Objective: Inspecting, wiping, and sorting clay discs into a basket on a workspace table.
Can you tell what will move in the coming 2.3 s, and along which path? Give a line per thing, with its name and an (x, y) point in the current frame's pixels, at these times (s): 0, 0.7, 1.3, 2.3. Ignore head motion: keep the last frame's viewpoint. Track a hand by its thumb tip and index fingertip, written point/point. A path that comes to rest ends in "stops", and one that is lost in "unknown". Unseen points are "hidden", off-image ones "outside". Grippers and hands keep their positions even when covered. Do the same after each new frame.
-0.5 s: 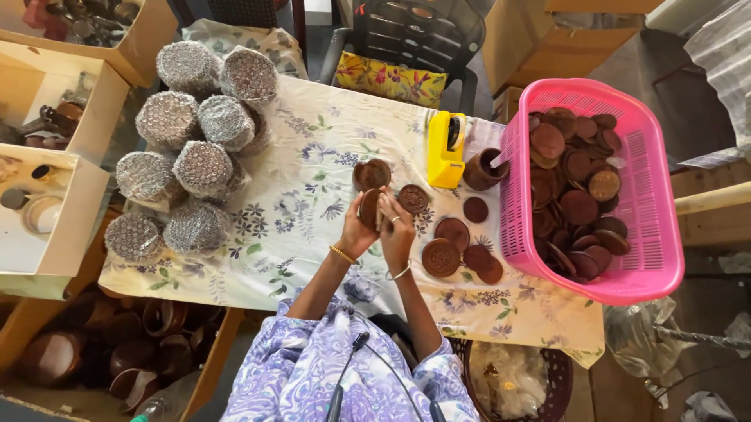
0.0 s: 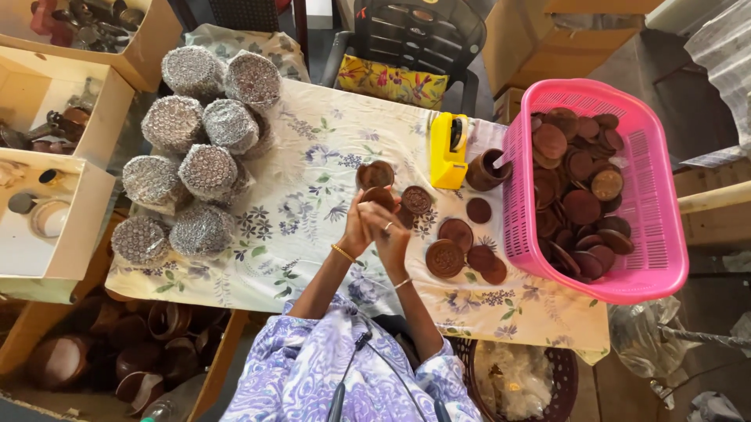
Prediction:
right hand: (368, 222)/(365, 213) (369, 223)/(368, 212) (369, 224)/(370, 216) (383, 223)/(385, 216)

